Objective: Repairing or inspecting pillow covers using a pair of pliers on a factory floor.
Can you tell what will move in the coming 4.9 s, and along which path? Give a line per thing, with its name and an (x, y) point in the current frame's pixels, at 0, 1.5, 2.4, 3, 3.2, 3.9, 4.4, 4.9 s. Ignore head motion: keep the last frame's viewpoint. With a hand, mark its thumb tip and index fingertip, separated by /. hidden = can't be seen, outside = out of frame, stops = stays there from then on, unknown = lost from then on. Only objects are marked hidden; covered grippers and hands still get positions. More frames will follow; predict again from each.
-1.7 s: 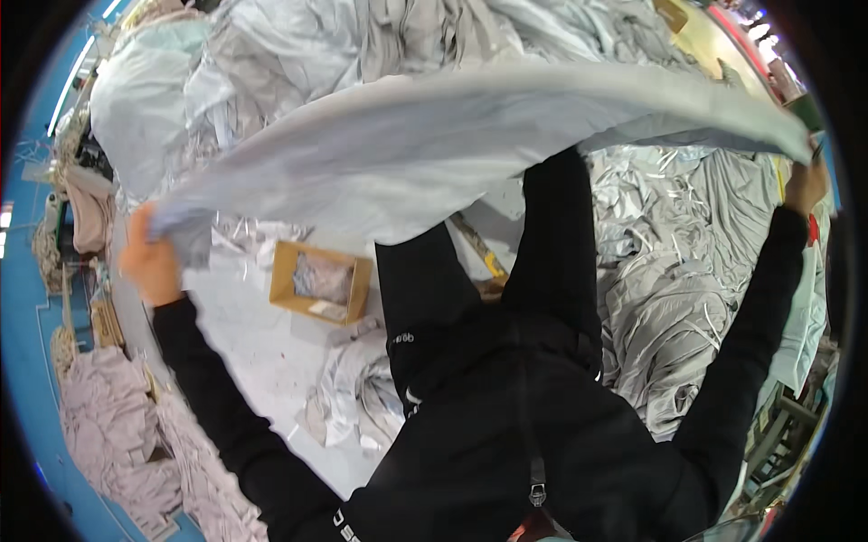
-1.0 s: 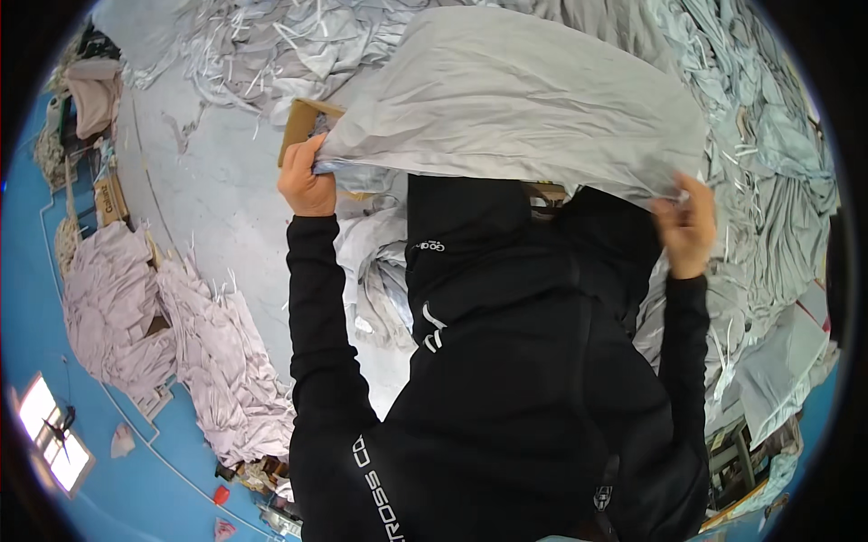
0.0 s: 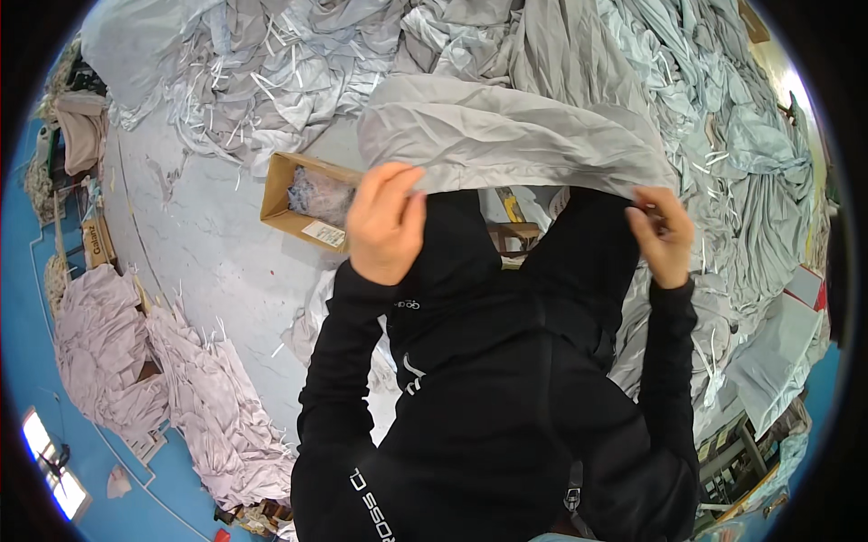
small black thread snips: hidden (472, 210) (468, 215) (513, 197) (516, 217) (507, 187) (497, 220) (493, 224)
left hand: (417, 200)/(417, 175) (447, 198)/(442, 197) unknown
right hand: (634, 214)/(636, 191) (487, 209)/(465, 226) (473, 210)/(461, 233) (524, 193)/(497, 208) (496, 221)/(493, 197) (485, 199)/(491, 197) (499, 226)/(500, 202) (493, 230)/(494, 212)

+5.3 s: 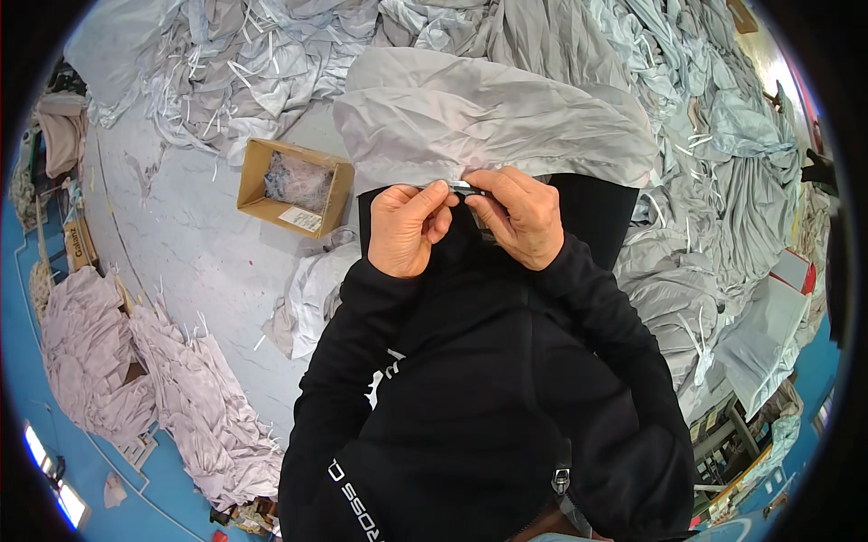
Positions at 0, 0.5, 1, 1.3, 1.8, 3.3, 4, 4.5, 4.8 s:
light grey fabric pillow cover: (492, 119) (488, 119) (543, 128) (546, 114) (543, 122) (465, 103) (476, 108) (484, 120) (488, 124)
small black thread snips: (472, 191) (467, 189) hidden hidden hidden (565, 101) (557, 132) (549, 163) (547, 192)
right hand: (474, 199)/(475, 180) (472, 197)/(472, 178) (441, 207)/(451, 169) (448, 160)/(461, 144) (479, 159)/(478, 141) (534, 110)/(535, 112) (536, 141)/(540, 137) (537, 166)/(533, 158) (534, 189)/(530, 184)

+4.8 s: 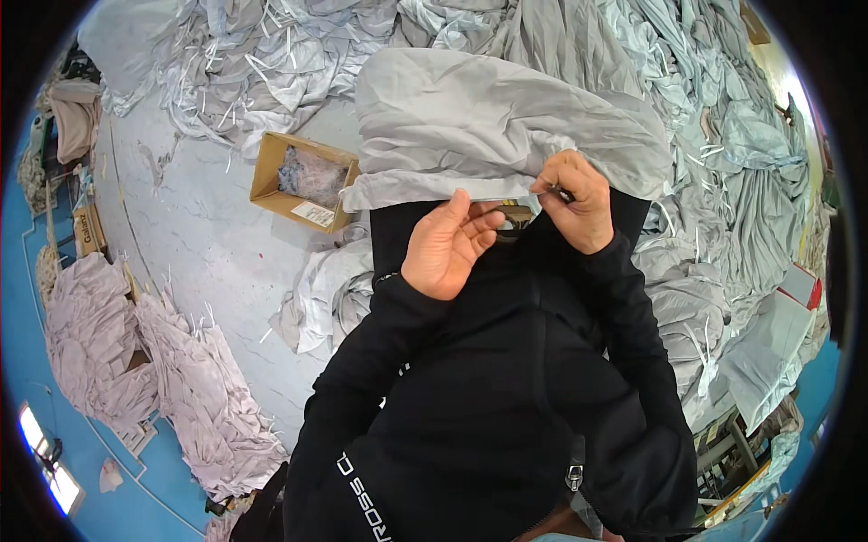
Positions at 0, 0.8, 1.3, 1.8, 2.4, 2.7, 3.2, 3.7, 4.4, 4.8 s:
small black thread snips: (560, 194) (489, 184) (515, 160) (489, 207) (502, 230) (486, 250) (500, 248) (483, 250) (477, 249) (475, 249)
left hand: (460, 192)/(479, 197) (461, 215)/(475, 220) (452, 214)/(464, 204) (457, 217)/(464, 205) (461, 243)/(455, 239) (464, 233)/(472, 242) (465, 243)/(469, 247) (462, 249)/(464, 253) stops
right hand: (548, 191)/(544, 185) (471, 194)/(470, 191) (488, 174)/(486, 180) (476, 210)/(475, 197) (493, 231)/(497, 224) (486, 251)/(489, 245) (494, 252)/(489, 255) (490, 243)/(487, 267) (485, 242)/(483, 264) (482, 242)/(481, 263)

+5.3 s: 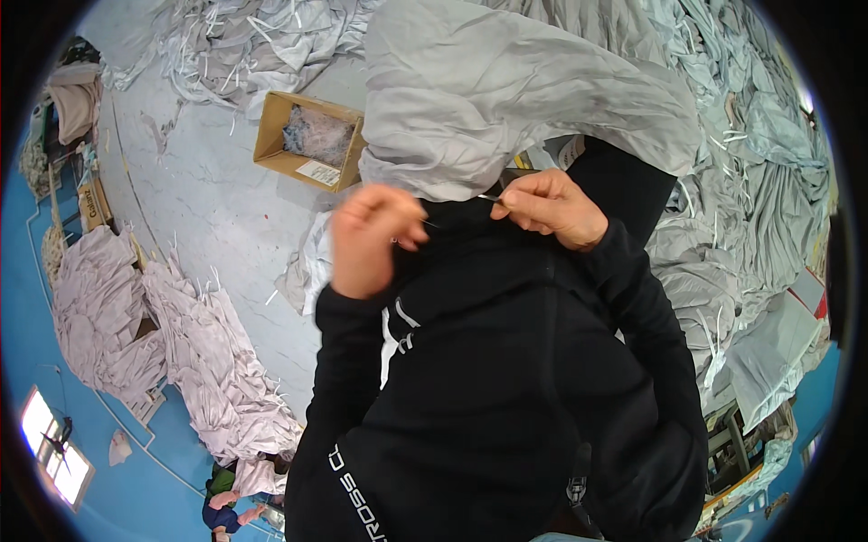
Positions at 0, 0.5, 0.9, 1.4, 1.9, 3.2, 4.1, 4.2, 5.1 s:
light grey fabric pillow cover: (510, 88) (507, 88) (505, 84) (509, 84) (512, 84) (508, 94) (555, 81) (556, 79) (499, 100)
small black thread snips: (495, 199) (511, 189) (484, 167) (480, 166) (478, 174) (448, 215) hidden hidden (449, 215)
left hand: (402, 202)/(408, 206) (319, 145)/(309, 138) (439, 189)/(432, 181) (429, 188)/(423, 189) (442, 210)/(436, 214) (431, 233)/(428, 235) (405, 198)/(410, 210) (404, 191)/(408, 205) (425, 220)/(426, 225)
right hand: (506, 195)/(499, 217) (489, 194)/(484, 182) (468, 172)/(458, 163) (467, 174)/(457, 165) (466, 187)/(455, 165) (466, 223)/(453, 199) (427, 195)/(435, 185) (425, 189)/(432, 180) (468, 217)/(453, 194)

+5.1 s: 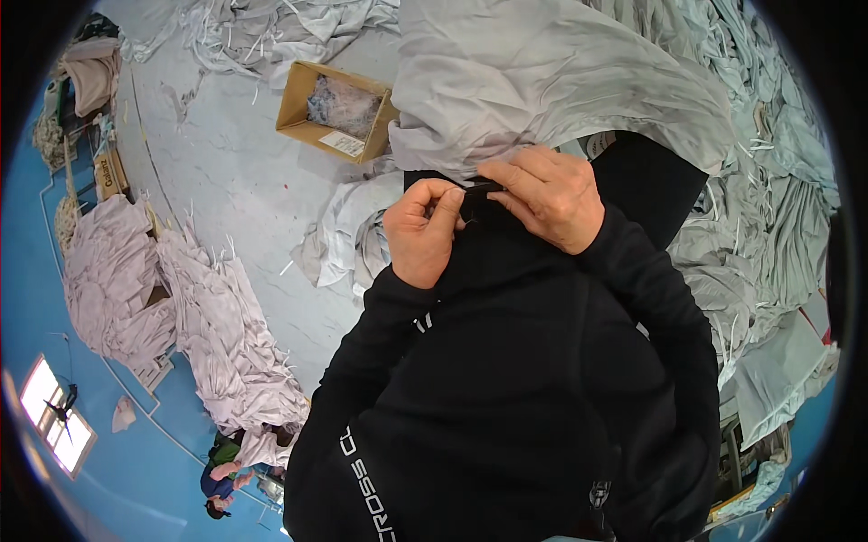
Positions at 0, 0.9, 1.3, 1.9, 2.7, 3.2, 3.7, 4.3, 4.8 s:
small black thread snips: (486, 188) (485, 182) (494, 175) (525, 152) (511, 127) (522, 159) (509, 166) (511, 170) (476, 195)
left hand: (460, 192)/(460, 197) (474, 203)/(474, 209) (421, 180)/(425, 187) (379, 120)/(370, 115) (447, 176)/(441, 177) (455, 192)/(448, 193) (461, 171)/(448, 167) (456, 188)/(445, 192) (462, 206)/(448, 210)
right hand: (504, 192)/(491, 166) (502, 190)/(491, 166) (505, 185)/(495, 159) (501, 171)/(503, 121) (488, 144)/(490, 104) (509, 168)/(502, 128) (517, 173)/(497, 138) (518, 176)/(498, 145) (497, 203)/(487, 177)

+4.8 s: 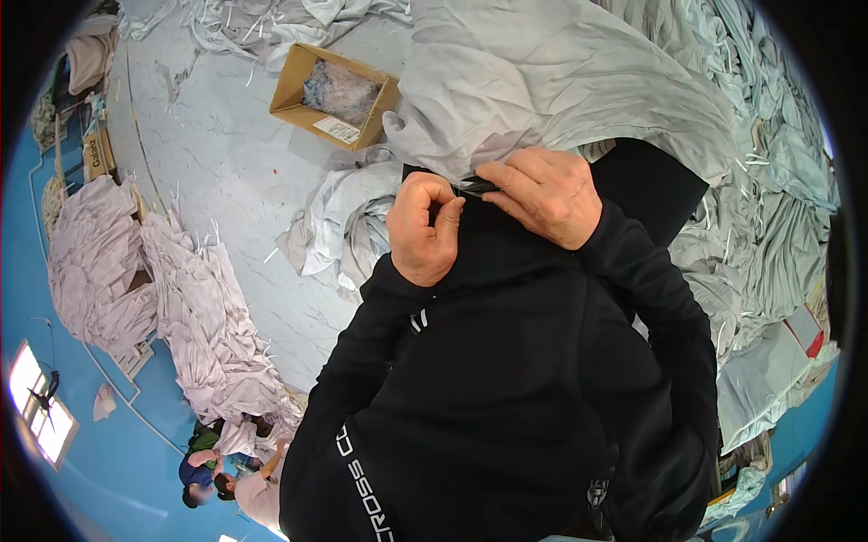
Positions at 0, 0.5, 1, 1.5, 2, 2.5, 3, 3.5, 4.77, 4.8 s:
light grey fabric pillow cover: (545, 80) (543, 79) (542, 83) (502, 72) (514, 78) (520, 66) (523, 56) (509, 45) (496, 40) (495, 39)
small black thread snips: (476, 186) (469, 186) (466, 188) (466, 182) (539, 134) (528, 132) (549, 119) (558, 114) (552, 114) (551, 112)
left hand: (460, 197)/(447, 199) (461, 197)/(448, 199) (462, 201)/(447, 204) (463, 190)/(452, 191) (264, 51)/(243, 54) (470, 138)/(442, 106) (502, 133)/(454, 74) (523, 136)/(458, 66) (513, 140)/(451, 68) (513, 140)/(451, 68)
right hand: (497, 196)/(490, 168) (494, 194)/(484, 173) (489, 193)/(479, 172) (488, 176)/(474, 161) (518, 137)/(510, 115) (520, 147)/(498, 118) (528, 123)/(519, 107) (539, 113)/(529, 100) (531, 113)/(522, 100) (531, 113)/(522, 100)

